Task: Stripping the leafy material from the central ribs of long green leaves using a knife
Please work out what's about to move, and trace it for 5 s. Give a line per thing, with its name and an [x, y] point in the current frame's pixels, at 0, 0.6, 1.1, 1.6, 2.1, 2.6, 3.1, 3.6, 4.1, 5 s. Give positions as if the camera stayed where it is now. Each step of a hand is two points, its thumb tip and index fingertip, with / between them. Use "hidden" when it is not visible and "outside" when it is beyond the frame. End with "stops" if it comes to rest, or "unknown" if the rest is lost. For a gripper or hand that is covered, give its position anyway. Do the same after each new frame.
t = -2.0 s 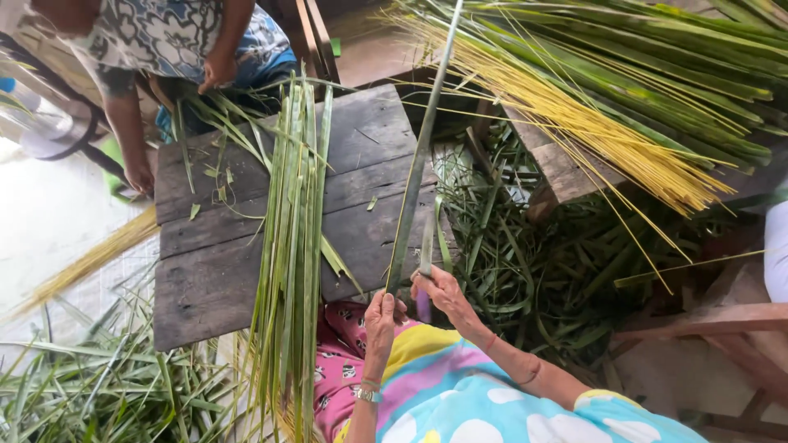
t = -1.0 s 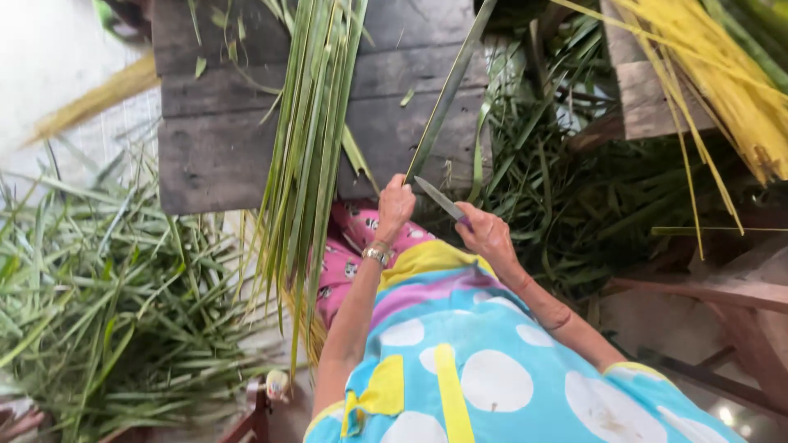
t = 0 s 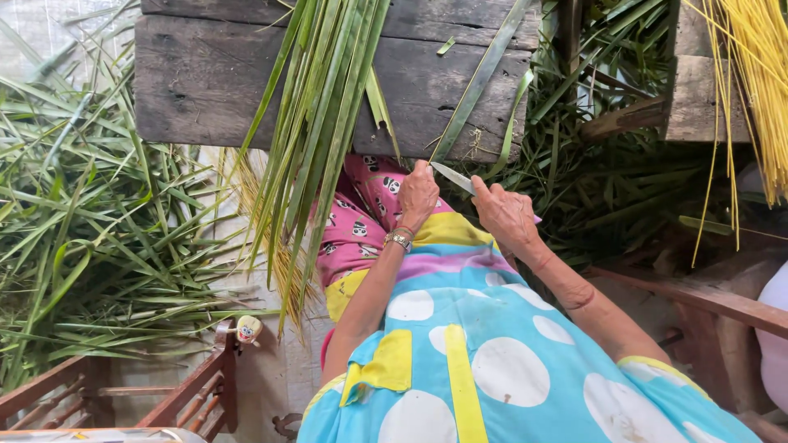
knife with purple handle: [469, 186] [467, 181] [466, 180] [439, 171] [446, 115] [427, 116] [465, 82] [560, 58] [633, 104] [562, 144]
long palm leaf with thin central rib: [483, 71] [477, 74] [480, 69] [469, 71] [466, 92] [482, 62] [449, 103] [441, 122] [239, 48] [571, 94]
ribless green leaf strip: hidden hidden hidden hidden hidden hidden hidden hidden [340, 208] [546, 193]
left hand: [427, 169]/[429, 172] [427, 168]/[427, 173] [429, 172]/[429, 175] [413, 190]/[413, 195] [368, 221]/[367, 224] [391, 160]/[387, 162] [330, 218]/[328, 224] [248, 247]/[246, 246] [248, 241]/[252, 239] [486, 178]/[488, 175]
right hand: [477, 201]/[474, 183] [474, 192]/[472, 174] [474, 193]/[465, 170] [453, 186]/[443, 175] [460, 135]/[452, 115] [446, 142]/[435, 118] [480, 103]/[474, 79] [560, 86]/[578, 58] [624, 113]/[623, 105] [519, 157]/[517, 151]

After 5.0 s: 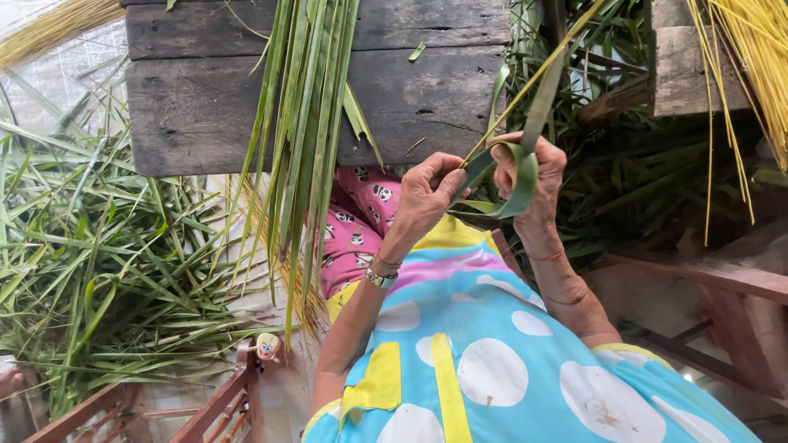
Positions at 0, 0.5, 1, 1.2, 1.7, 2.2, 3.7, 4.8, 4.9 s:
knife with purple handle: [533, 127] [592, 113] [592, 135] [583, 149] [504, 168] [496, 146] [441, 182] stops
long palm leaf with thin central rib: [537, 76] [398, 64] [215, 178] [335, 81] [488, 95] [529, 102] [493, 105] [488, 101] [487, 99]
ribless green leaf strip: [523, 178] [547, 165] [522, 172] [528, 160] [544, 149] stops
left hand: [467, 171]/[468, 168] [462, 170]/[469, 167] [400, 199]/[414, 188] [400, 188]/[413, 175] [442, 179]/[445, 177] [443, 201]/[445, 201] [437, 185]/[443, 187] [438, 190]/[442, 199] [436, 190]/[440, 199]
right hand: [491, 146]/[490, 140] [558, 119]/[558, 130] [572, 147]/[576, 149] [573, 167]/[586, 153] [504, 188]/[504, 167] [492, 161]/[494, 139] [449, 202]/[446, 174] [445, 202]/[445, 179] [442, 200]/[443, 179]

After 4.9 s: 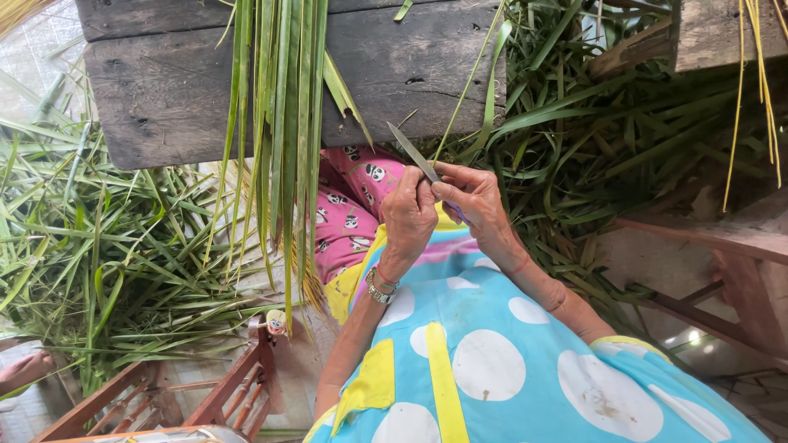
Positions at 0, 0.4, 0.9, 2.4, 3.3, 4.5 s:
knife with purple handle: [425, 167] [425, 168] [431, 135] [454, 108] [453, 111] [440, 124]
long palm leaf with thin central rib: [475, 71] [478, 64] [460, 49] [476, 65] [460, 82] [454, 87]
left hand: [423, 177]/[428, 188] [424, 180]/[428, 189] [423, 184]/[425, 189] [392, 217]/[394, 216] [369, 243]/[374, 241] [386, 218]/[388, 217]
right hand: [431, 187]/[431, 163] [433, 188]/[432, 164] [436, 153]/[433, 135] [455, 117]/[455, 106] [450, 111]/[446, 102] [437, 130]/[433, 120]

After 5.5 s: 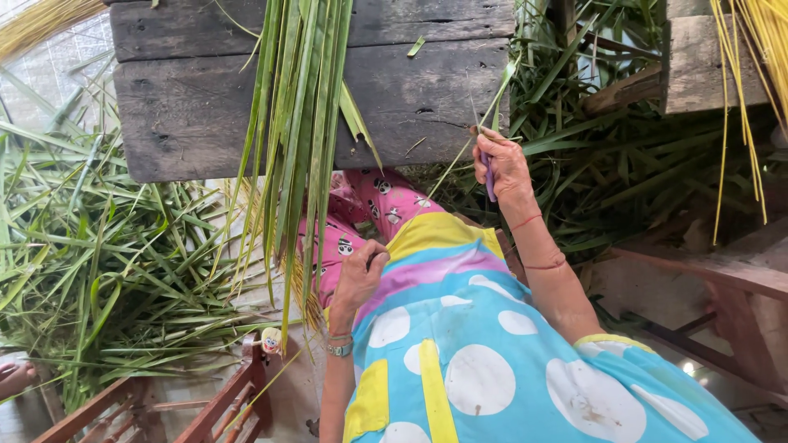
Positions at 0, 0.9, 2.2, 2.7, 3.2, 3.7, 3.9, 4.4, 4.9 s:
knife with purple handle: [480, 135] [482, 141] [415, 186] [456, 165] [479, 142] [449, 154] [466, 145] [487, 135] [437, 169]
long palm leaf with thin central rib: [463, 150] [447, 178] [467, 118] [496, 89] [519, 84] [498, 85] [508, 86] [521, 90] [484, 96]
left hand: [384, 255]/[387, 256] [403, 246]/[410, 251] [416, 202]/[420, 202] [409, 219]/[412, 222] [399, 235]/[401, 236] [409, 236]/[412, 238] [401, 234]/[407, 243] [407, 249]/[407, 249] [419, 219]/[420, 214]
right hand: [478, 136]/[473, 128] [479, 138]/[470, 128] [424, 205]/[416, 186] [451, 165]/[444, 151] [473, 145]/[467, 129] [450, 169]/[442, 156] [466, 158]/[459, 145] [485, 146]/[477, 136] [440, 185]/[435, 171]

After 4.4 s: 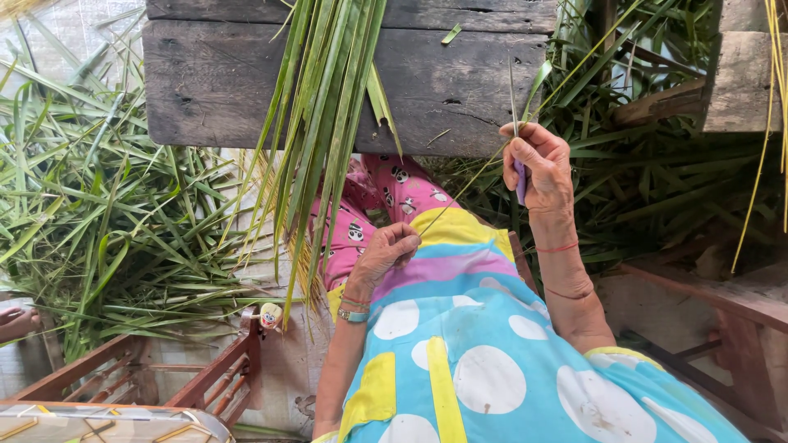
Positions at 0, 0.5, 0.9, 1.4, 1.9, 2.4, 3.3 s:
knife with purple handle: [516, 130] [460, 160] [452, 173] [437, 187] [443, 179] [484, 154] [499, 126]
long palm leaf with thin central rib: [557, 89] [518, 90] [516, 89] [495, 88] [488, 83] [499, 85] [510, 88]
left hand: [418, 238]/[418, 239] [435, 209]/[437, 205] [433, 203]/[438, 202] [435, 186]/[441, 193] [437, 187]/[443, 191] [442, 202]/[447, 208] [425, 227]/[431, 230]
right hand: [512, 141]/[505, 130] [462, 177]/[458, 161] [456, 187]/[453, 172] [443, 204]/[440, 178] [449, 194]/[447, 169] [479, 154]/[472, 137] [497, 126]/[487, 113]

